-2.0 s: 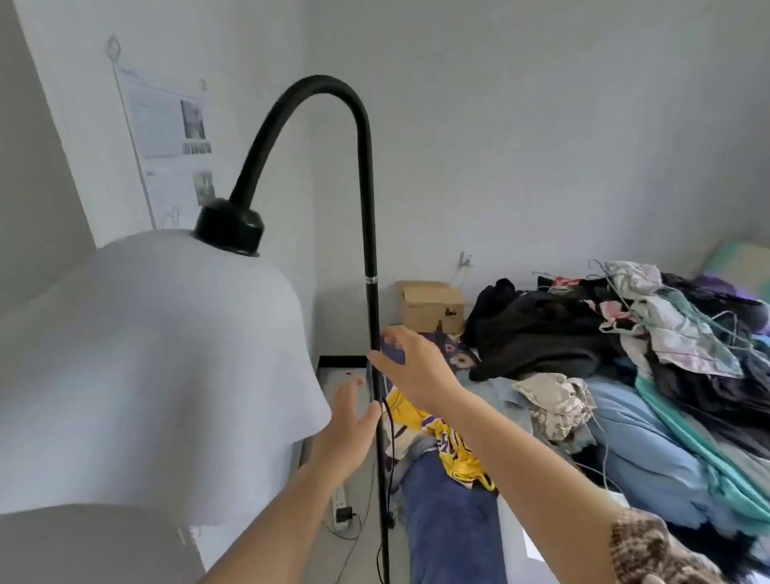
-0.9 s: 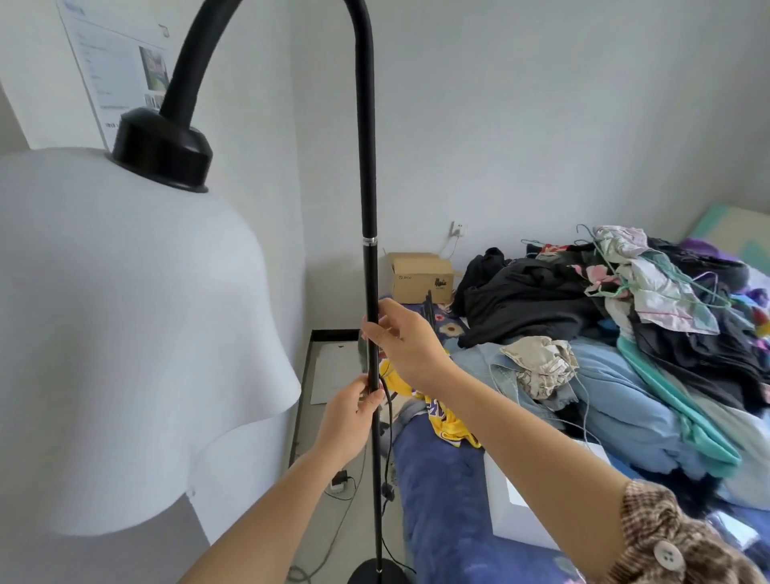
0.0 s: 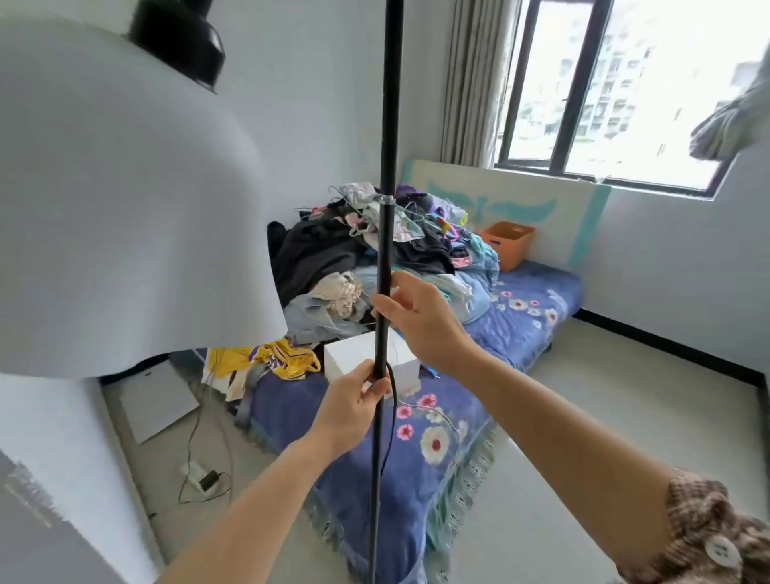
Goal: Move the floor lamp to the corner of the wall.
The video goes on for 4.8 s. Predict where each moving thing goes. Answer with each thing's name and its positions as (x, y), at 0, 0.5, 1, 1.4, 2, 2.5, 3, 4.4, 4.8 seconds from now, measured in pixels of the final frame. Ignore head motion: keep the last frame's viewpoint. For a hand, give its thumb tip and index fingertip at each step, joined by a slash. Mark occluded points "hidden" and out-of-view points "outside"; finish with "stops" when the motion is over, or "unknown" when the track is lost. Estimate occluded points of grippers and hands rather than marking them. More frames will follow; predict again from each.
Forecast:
black floor lamp with white shade: (381, 335) (637, 370) outside outside outside outside outside outside outside
black power cord with switch and plug: (390, 446) (682, 572) outside outside outside outside outside outside outside
left hand: (385, 379)/(388, 382) (647, 422)/(664, 429) outside outside outside outside outside outside outside
right hand: (373, 294)/(376, 303) (675, 334)/(677, 343) outside outside outside outside outside outside outside

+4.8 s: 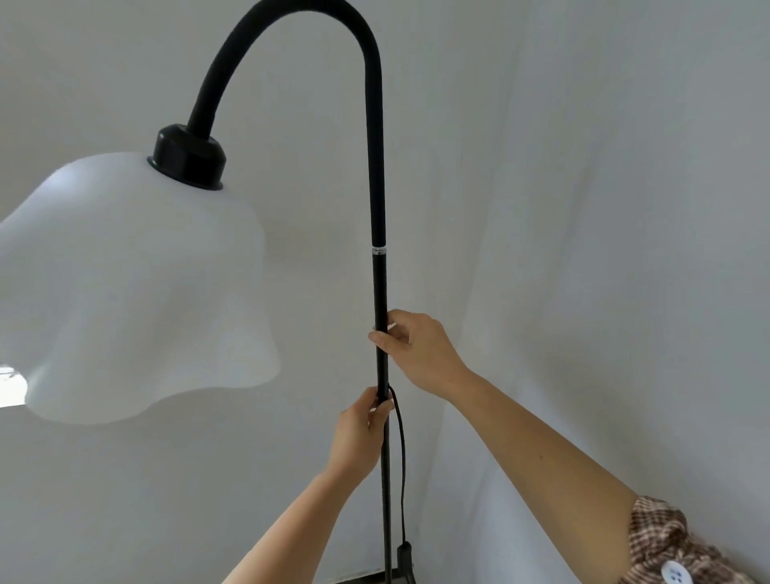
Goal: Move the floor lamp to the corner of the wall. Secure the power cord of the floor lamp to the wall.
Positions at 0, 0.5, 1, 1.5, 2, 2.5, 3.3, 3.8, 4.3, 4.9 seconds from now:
black floor lamp with white shade: (383, 362) (383, 371) (370, 376) (375, 363) stops
black power cord with switch and plug: (405, 556) (403, 581) outside (406, 551) outside outside outside outside outside outside
left hand: (387, 401)/(394, 401) (392, 416)/(395, 409) (380, 455)/(389, 445) (358, 520)/(374, 488) outside (413, 563)/(419, 573) outside outside outside outside
right hand: (373, 329)/(374, 333) (377, 349)/(374, 348) (423, 450)/(408, 443) (399, 528)/(396, 531) (424, 518)/(418, 518) outside outside outside outside outside

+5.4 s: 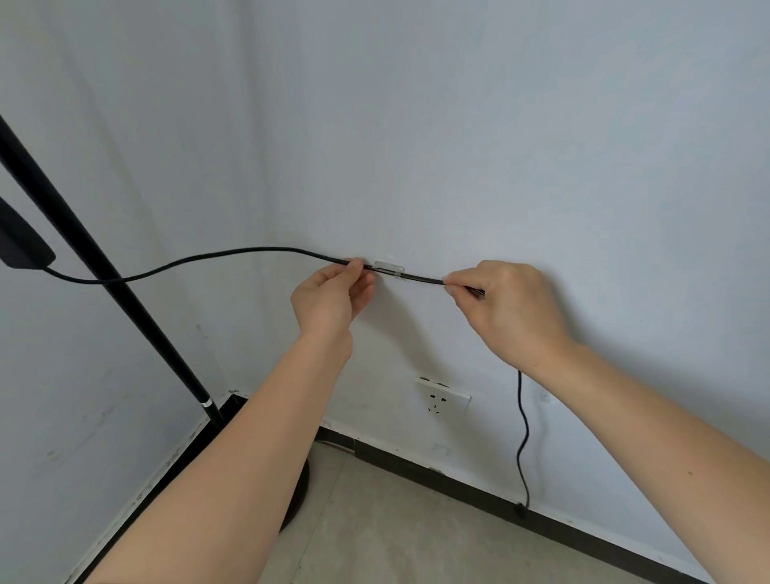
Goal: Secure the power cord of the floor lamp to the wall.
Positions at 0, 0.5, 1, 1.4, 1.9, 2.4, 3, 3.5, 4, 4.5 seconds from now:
black power cord with switch and plug: (409, 277) (424, 286) (446, 286) (452, 286) (459, 293) (466, 294) (478, 290) (477, 289) (481, 288) (485, 285)
left hand: (360, 263)/(357, 265) (373, 261)/(364, 265) (376, 260)/(367, 262) (380, 260)/(378, 274) (504, 303)/(506, 309) (508, 303)/(504, 308) (510, 295)/(502, 299) (508, 293)/(496, 295) (506, 291)/(502, 302) (557, 391)/(559, 387)
right hand: (458, 277)/(457, 290) (483, 307)/(474, 309) (545, 309)/(541, 305) (552, 306)/(549, 306) (546, 316)/(541, 318) (570, 303)/(570, 312) (575, 321)/(581, 340) (600, 412)/(590, 429) (574, 409)/(569, 424) (559, 402)/(548, 417)

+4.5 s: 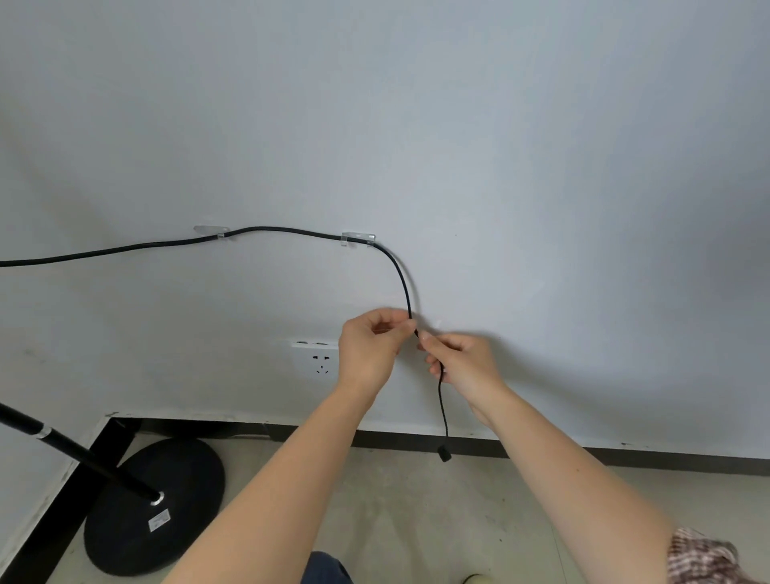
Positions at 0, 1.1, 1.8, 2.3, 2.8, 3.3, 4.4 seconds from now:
black power cord with switch and plug: (331, 236) (338, 239) (337, 235) (341, 221) (350, 203) (424, 313) (430, 306)
left hand: (412, 321)/(413, 318) (406, 317)/(412, 320) (365, 366)/(373, 376) (387, 418)/(387, 423) (361, 410)/(360, 411) (332, 410)/(325, 414) (340, 414)/(341, 412)
right hand: (420, 332)/(415, 348) (418, 345)/(417, 360) (402, 353)/(398, 355) (396, 355)/(393, 363) (383, 399)/(380, 406) (378, 399)/(375, 408) (366, 397)/(370, 418)

